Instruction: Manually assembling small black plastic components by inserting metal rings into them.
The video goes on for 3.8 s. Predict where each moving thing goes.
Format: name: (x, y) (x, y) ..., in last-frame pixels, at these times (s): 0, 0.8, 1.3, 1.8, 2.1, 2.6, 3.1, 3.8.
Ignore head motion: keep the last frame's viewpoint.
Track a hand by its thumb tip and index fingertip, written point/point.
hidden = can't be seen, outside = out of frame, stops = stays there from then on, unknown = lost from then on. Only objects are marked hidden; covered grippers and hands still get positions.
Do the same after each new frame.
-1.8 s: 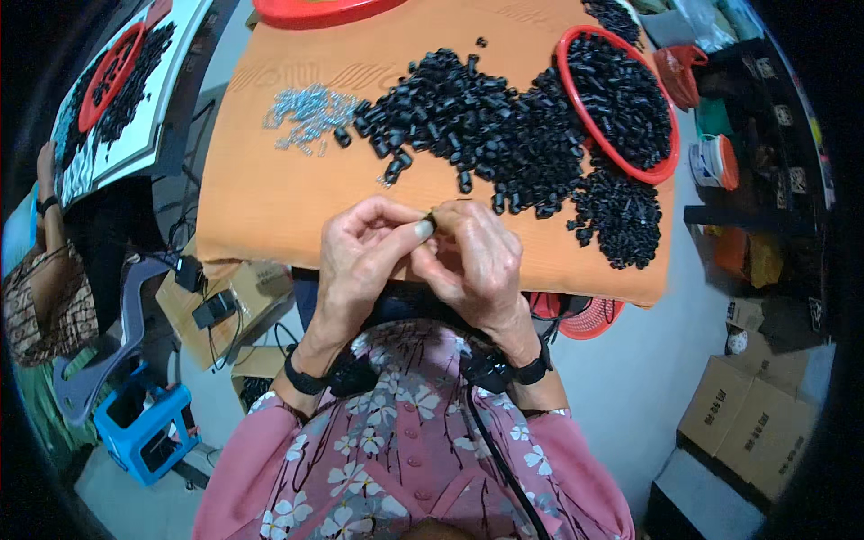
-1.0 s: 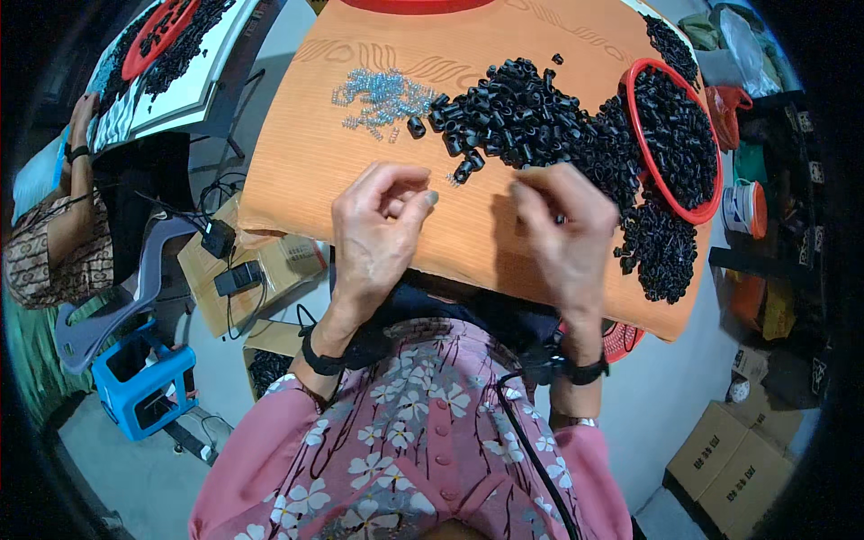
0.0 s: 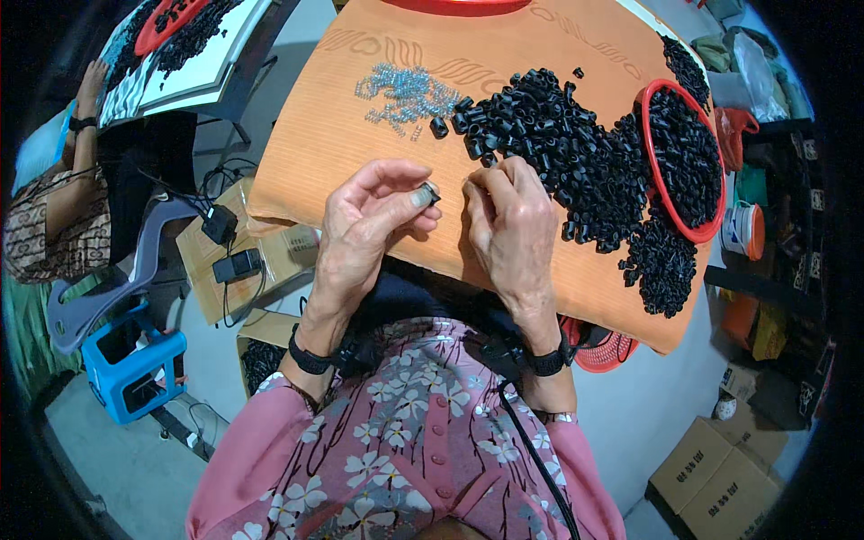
black plastic barrel housing: (429, 193) (462, 204) (440, 200) (414, 184) (418, 186) (438, 198) (446, 203) (462, 211)
small metal spring: hidden (473, 204) (448, 192) (425, 182) (428, 185) (448, 197) (482, 198) (477, 209)
left hand: (417, 195)/(424, 174) (446, 210)/(453, 198) (422, 207)/(431, 193) (397, 193)/(410, 174) (401, 190)/(414, 173) (424, 205)/(433, 186) (435, 204)/(445, 193) (440, 216)/(451, 198)
right hand: (478, 188)/(486, 184) (487, 206)/(492, 201) (470, 202)/(466, 191) (477, 187)/(470, 174) (469, 195)/(463, 180) (456, 208)/(462, 194) (495, 203)/(490, 195) (488, 217)/(494, 213)

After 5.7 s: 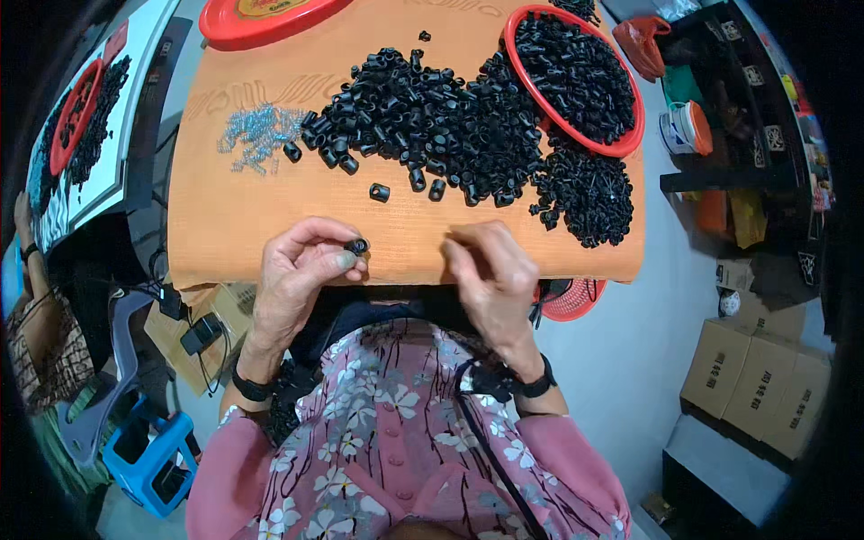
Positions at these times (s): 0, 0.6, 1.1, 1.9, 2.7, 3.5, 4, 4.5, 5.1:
black plastic barrel housing: (356, 247) (346, 230) (368, 223) (375, 228) (374, 224) (379, 221) (375, 222) (390, 229) (386, 226)
small black plastic plunger: hidden hidden (415, 212) (386, 220) (386, 215) (382, 215) (380, 216) (395, 221) (390, 221)
left hand: (343, 253)/(352, 232) (336, 241)/(341, 221) (349, 236)/(355, 214) (363, 240)/(365, 220) (369, 232)/(372, 215) (370, 231)/(370, 223) (369, 231)/(369, 223) (377, 237)/(380, 228) (381, 234)/(380, 228)
right hand: (456, 245)/(459, 236) (464, 191)/(467, 180) (421, 222)/(421, 203) (397, 232)/(398, 215) (398, 223)/(399, 210) (383, 239)/(388, 208) (382, 242)/(388, 213) (390, 243)/(400, 212) (391, 237)/(396, 211)

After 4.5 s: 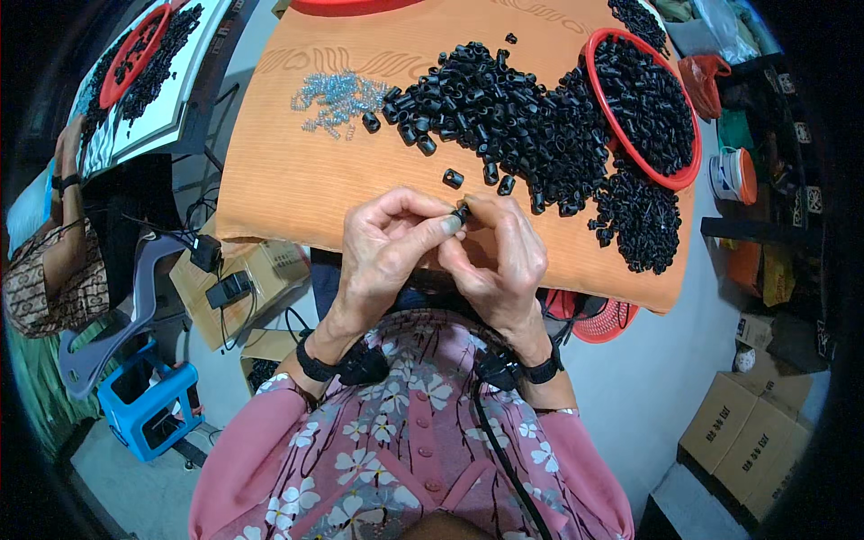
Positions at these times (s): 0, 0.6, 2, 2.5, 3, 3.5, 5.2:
right hand: (454, 229)/(472, 200) (457, 223)/(470, 198) (450, 245)/(468, 214) (455, 230)/(470, 211) (450, 226)/(464, 204) (464, 224)/(466, 208) (472, 212)/(472, 194)

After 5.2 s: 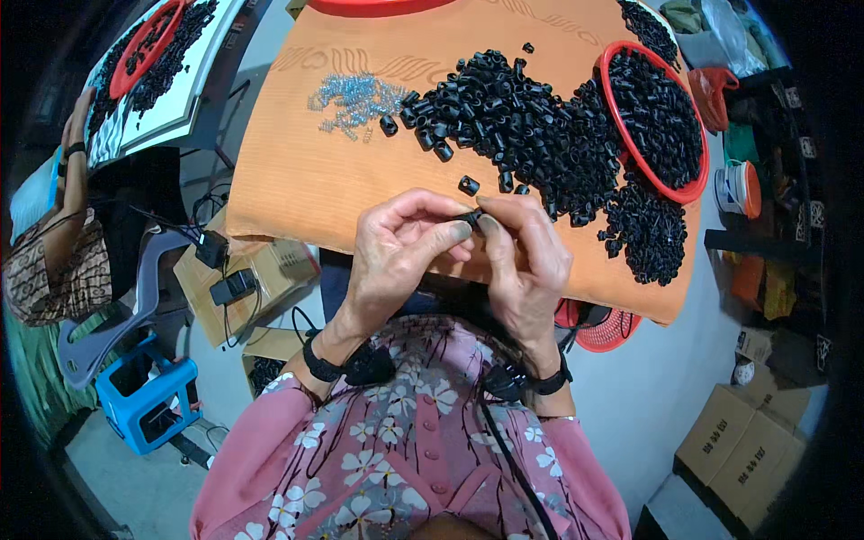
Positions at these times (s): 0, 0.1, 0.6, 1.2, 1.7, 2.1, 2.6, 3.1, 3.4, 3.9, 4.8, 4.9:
black plastic barrel housing: (464, 219) (465, 217) (459, 216) (461, 217) (470, 221) (468, 222) (472, 223) (468, 209) (465, 209) (462, 208) (490, 222) (560, 189)
right hand: (488, 221)/(489, 203) (486, 224)/(488, 202) (482, 231)/(480, 219) (493, 228)/(496, 215) (492, 225)/(498, 215) (487, 227)/(495, 222) (487, 226)/(497, 222) (481, 217)/(488, 200) (458, 236)/(476, 199) (461, 226)/(473, 201) (492, 227)/(514, 212) (555, 196)/(575, 183)

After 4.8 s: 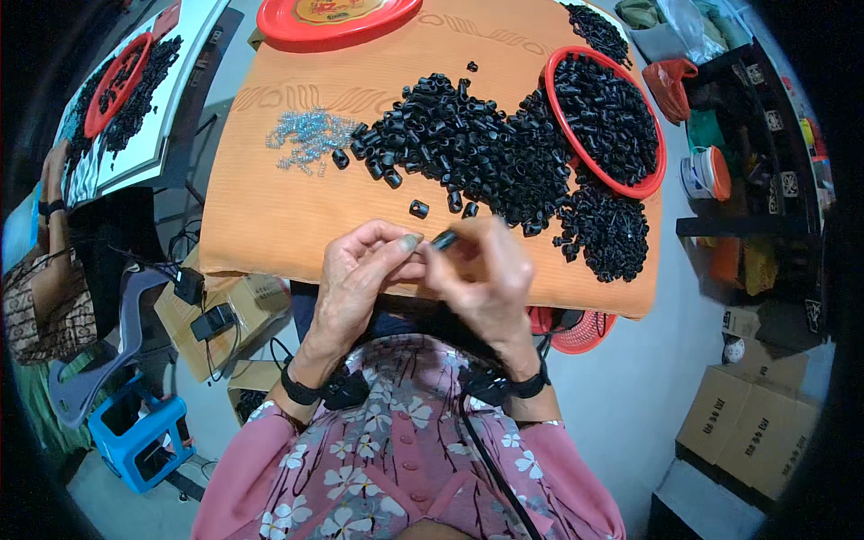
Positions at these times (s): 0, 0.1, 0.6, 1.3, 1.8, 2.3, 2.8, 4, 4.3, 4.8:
black plastic barrel housing: (443, 240) (510, 200) hidden hidden hidden hidden hidden hidden hidden hidden
black plastic barrel housing: (340, 158) (340, 158) (340, 158) hidden hidden (305, 219) (308, 221) (384, 234) (377, 234) (402, 232)
small metal spring: hidden hidden (321, 167) (321, 167) (321, 167) (321, 167) (330, 185) hidden hidden hidden
left hand: (405, 239)/(413, 239) (403, 242)/(413, 236) (396, 445)/(436, 420) (309, 356)/(330, 325) (322, 221)/(330, 207) (301, 224)/(306, 205) (299, 229)/(308, 206) (374, 241)/(384, 222) (366, 241)/(373, 223) (387, 239)/(397, 220)
right hand: (446, 245)/(465, 228) (506, 208)/(525, 193) (542, 186)/(553, 172) (351, 193)/(346, 169) (354, 186)/(355, 173) (339, 176)/(339, 166) (344, 192)/(347, 185) (479, 223)/(479, 214) (538, 232)/(539, 224) (559, 258)/(563, 250)

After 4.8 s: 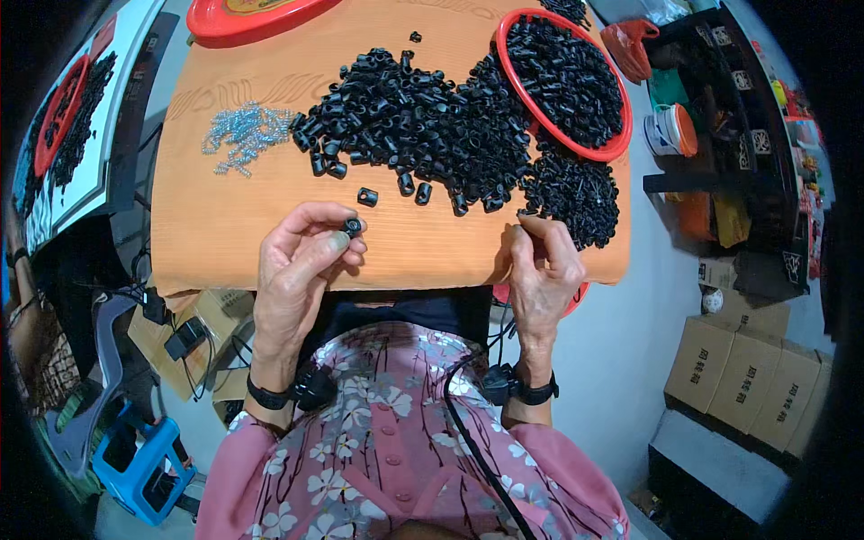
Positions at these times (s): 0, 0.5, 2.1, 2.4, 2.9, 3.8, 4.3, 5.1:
black plastic barrel housing: (352, 227) (355, 221) (372, 226) (384, 236) (379, 239) (366, 223) (368, 229) (374, 232)
small black plastic plunger: hidden hidden (432, 225) (398, 228) (387, 233) (372, 217) (372, 222) (381, 223)
left hand: (337, 236)/(346, 213) (339, 230)/(348, 209) (358, 237)/(364, 216) (369, 249)/(373, 226) (371, 250)/(371, 229) (358, 237)/(361, 223) (361, 238)/(360, 229) (369, 247)/(366, 226)
right hand: (524, 232)/(528, 224) (427, 218)/(435, 204) (440, 232)/(443, 219) (413, 235)/(413, 219) (401, 241)/(400, 229) (364, 246)/(378, 214) (366, 248)/(379, 217) (392, 232)/(393, 225)

